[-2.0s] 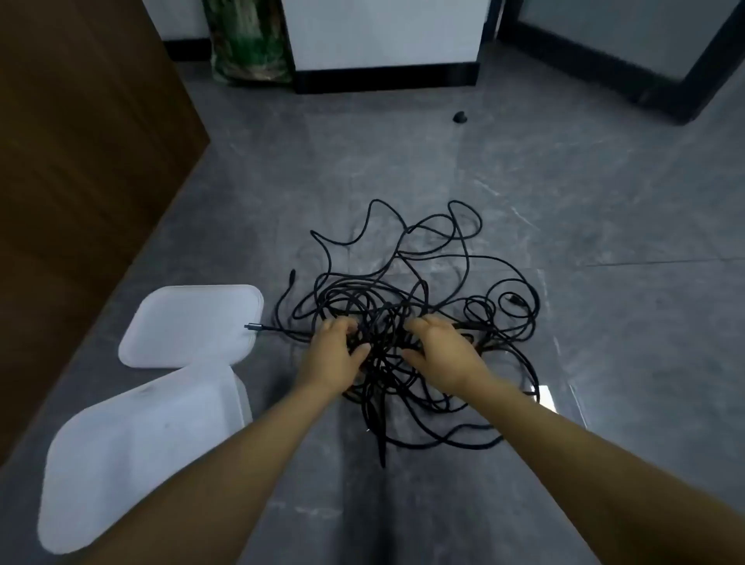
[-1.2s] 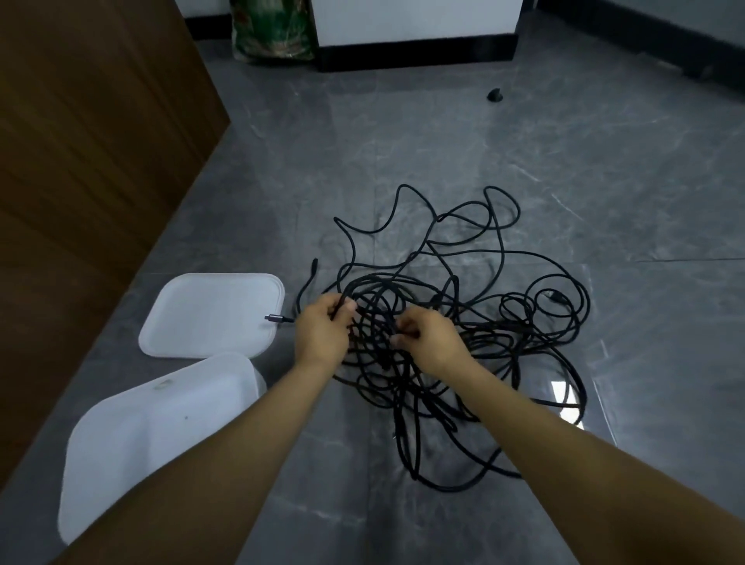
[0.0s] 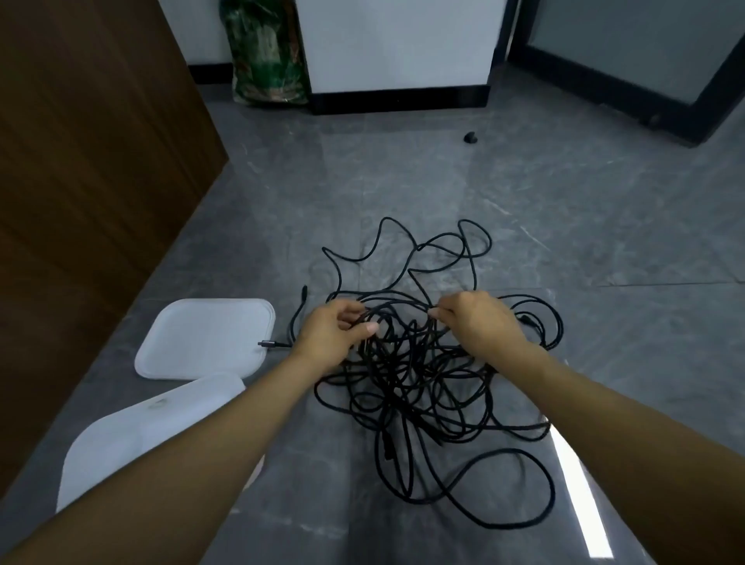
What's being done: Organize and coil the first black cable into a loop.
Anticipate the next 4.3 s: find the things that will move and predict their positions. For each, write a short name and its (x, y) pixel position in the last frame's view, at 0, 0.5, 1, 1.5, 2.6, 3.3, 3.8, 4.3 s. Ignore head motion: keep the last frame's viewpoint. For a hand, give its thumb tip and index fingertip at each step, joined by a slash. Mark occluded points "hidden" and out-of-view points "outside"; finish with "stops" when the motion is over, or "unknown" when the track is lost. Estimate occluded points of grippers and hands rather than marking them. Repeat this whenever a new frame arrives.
black cable: (402, 303) outside hidden hidden hidden hidden hidden hidden
left hand: (377, 324)/(368, 307) outside unknown
right hand: (431, 306)/(457, 325) outside unknown

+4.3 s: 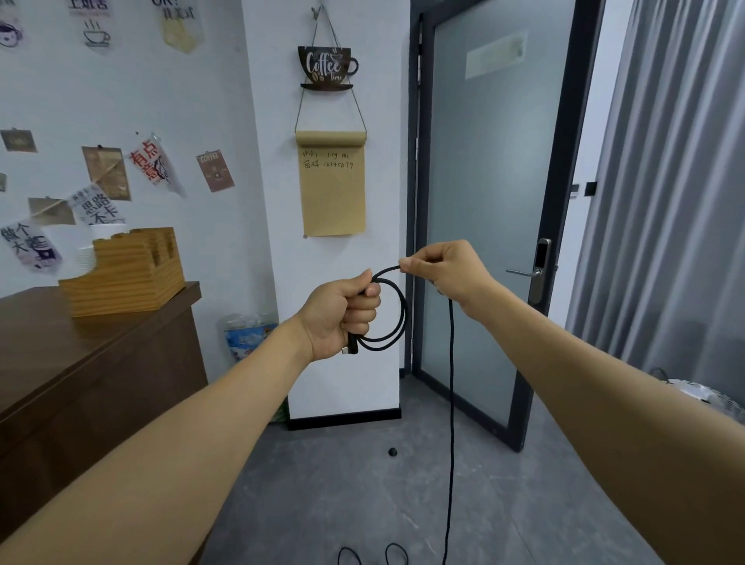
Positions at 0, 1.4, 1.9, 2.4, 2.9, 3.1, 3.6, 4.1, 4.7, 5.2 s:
black cable: (382, 315) (386, 313) (371, 307) (344, 302) (315, 281) (332, 288) (355, 331) (352, 345) (344, 326) (315, 341)
left hand: (370, 270)/(367, 294) (368, 259)/(374, 282) (361, 252)/(352, 281) (323, 265)/(310, 286) (287, 243)/(290, 271) (316, 246)/(319, 275) (357, 276)/(363, 304) (373, 298)/(352, 328) (342, 286)/(321, 303) (317, 309)/(304, 320)
right hand: (400, 259)/(404, 272) (370, 265)/(378, 266) (372, 266)/(379, 297) (394, 281)/(398, 296) (385, 308)/(380, 317) (348, 320)/(345, 328) (344, 316)/(356, 313) (374, 313)/(384, 319) (422, 364)/(415, 364) (417, 329)/(418, 333)

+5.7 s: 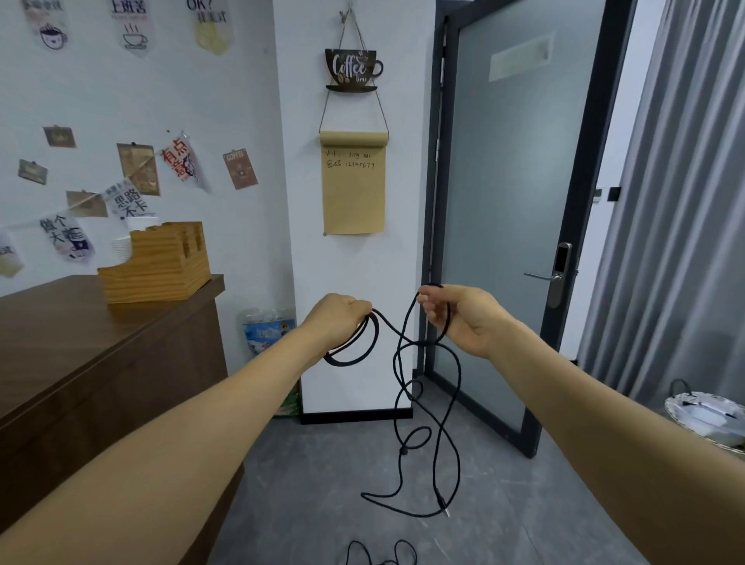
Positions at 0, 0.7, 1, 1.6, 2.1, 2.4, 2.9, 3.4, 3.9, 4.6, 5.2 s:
black cable: (356, 339) (353, 332) (335, 333) (355, 336) (393, 361) (393, 350) (415, 320) (422, 329) (415, 330) (315, 284) (388, 309)
left hand: (366, 304)/(350, 315) (351, 299)/(340, 312) (332, 299)/(320, 311) (360, 296)/(342, 316) (403, 300)/(389, 344) (390, 286)/(384, 329) (362, 304)/(370, 324) (416, 275)/(416, 303) (407, 277)/(406, 303) (282, 251)/(296, 269) (371, 254)/(385, 286)
right hand: (426, 295)/(420, 291) (396, 376)/(403, 386) (394, 363)/(399, 381) (390, 311)/(387, 327) (390, 300)/(387, 308) (386, 297)/(386, 324) (430, 284)/(430, 311) (424, 276)/(427, 302) (416, 281)/(429, 306) (456, 295)/(445, 299) (379, 286)/(376, 292)

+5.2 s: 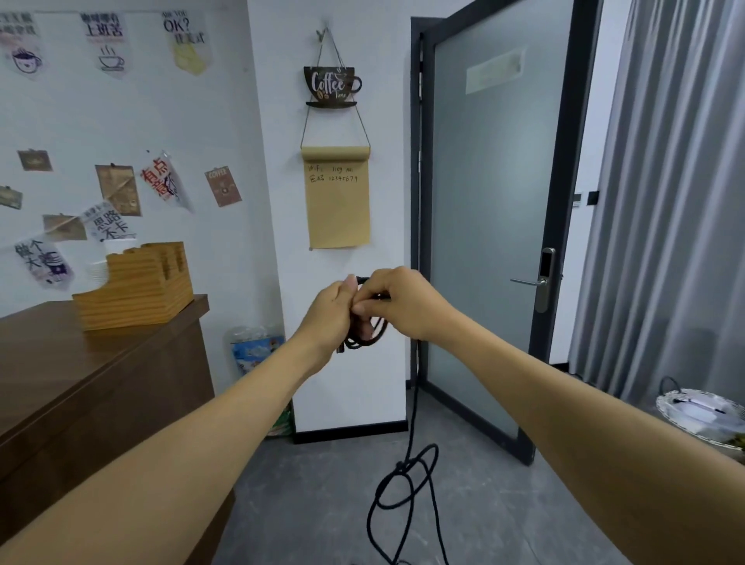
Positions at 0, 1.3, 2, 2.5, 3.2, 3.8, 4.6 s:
black cable: (368, 328) (288, 319) (306, 319) (371, 337) (378, 342) (294, 321) (307, 325)
left hand: (348, 273)/(365, 305) (279, 286)/(273, 301) (298, 277)/(298, 305) (354, 288)/(367, 316) (375, 290)/(352, 315) (276, 288)/(271, 299) (292, 281)/(292, 311)
right hand: (357, 306)/(355, 312) (436, 345)/(444, 358) (378, 323)/(369, 334) (369, 292)/(363, 310) (390, 280)/(400, 302) (418, 327)/(425, 342) (409, 350)/(412, 362)

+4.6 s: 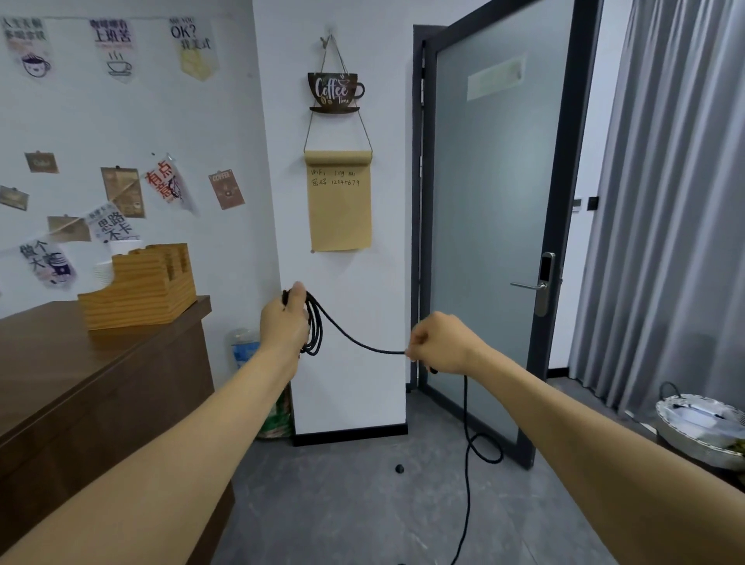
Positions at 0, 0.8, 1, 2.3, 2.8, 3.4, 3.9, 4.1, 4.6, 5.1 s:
black cable: (311, 324) (360, 372) (361, 368) (372, 361) (353, 362) (323, 332) (346, 348) (364, 355) (379, 363) (313, 342)
left hand: (296, 281)/(296, 310) (376, 328)/(358, 353) (379, 334)/(350, 344) (370, 308)/(377, 341) (363, 326)/(344, 335) (321, 295)/(309, 316) (343, 300)/(341, 330) (359, 307)/(365, 337) (377, 308)/(363, 341) (293, 302)/(292, 325)
right hand: (410, 349)/(412, 361) (386, 301)/(397, 342) (404, 298)/(417, 338) (361, 329)/(375, 337) (412, 329)/(422, 343) (419, 341)/(411, 348) (359, 356)/(351, 355) (372, 331)/(367, 336) (373, 316)/(388, 320) (449, 335)/(444, 337)

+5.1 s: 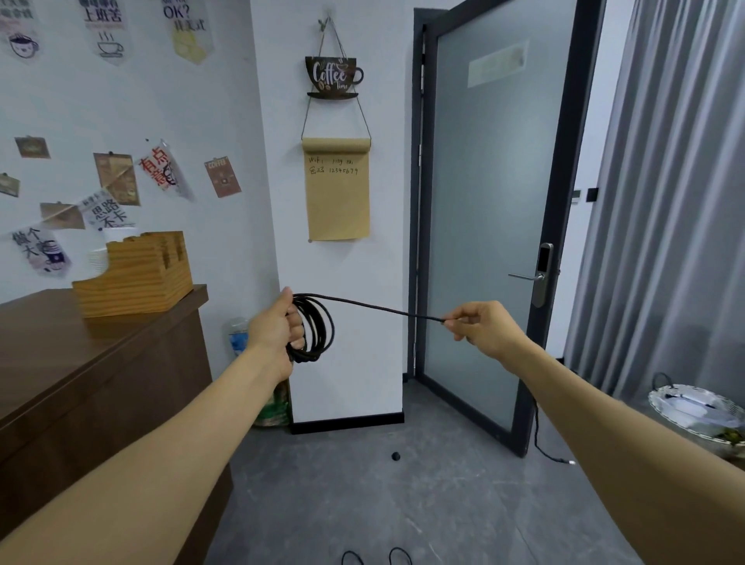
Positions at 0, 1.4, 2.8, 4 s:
black cable: (311, 328) (373, 354) (395, 366) (390, 376)
left hand: (291, 288)/(289, 311) (373, 308)/(357, 335) (389, 311)/(398, 343) (387, 312)/(381, 341)
right hand: (447, 323)/(443, 325) (419, 308)/(424, 316) (386, 336)/(393, 335) (386, 315)/(394, 349)

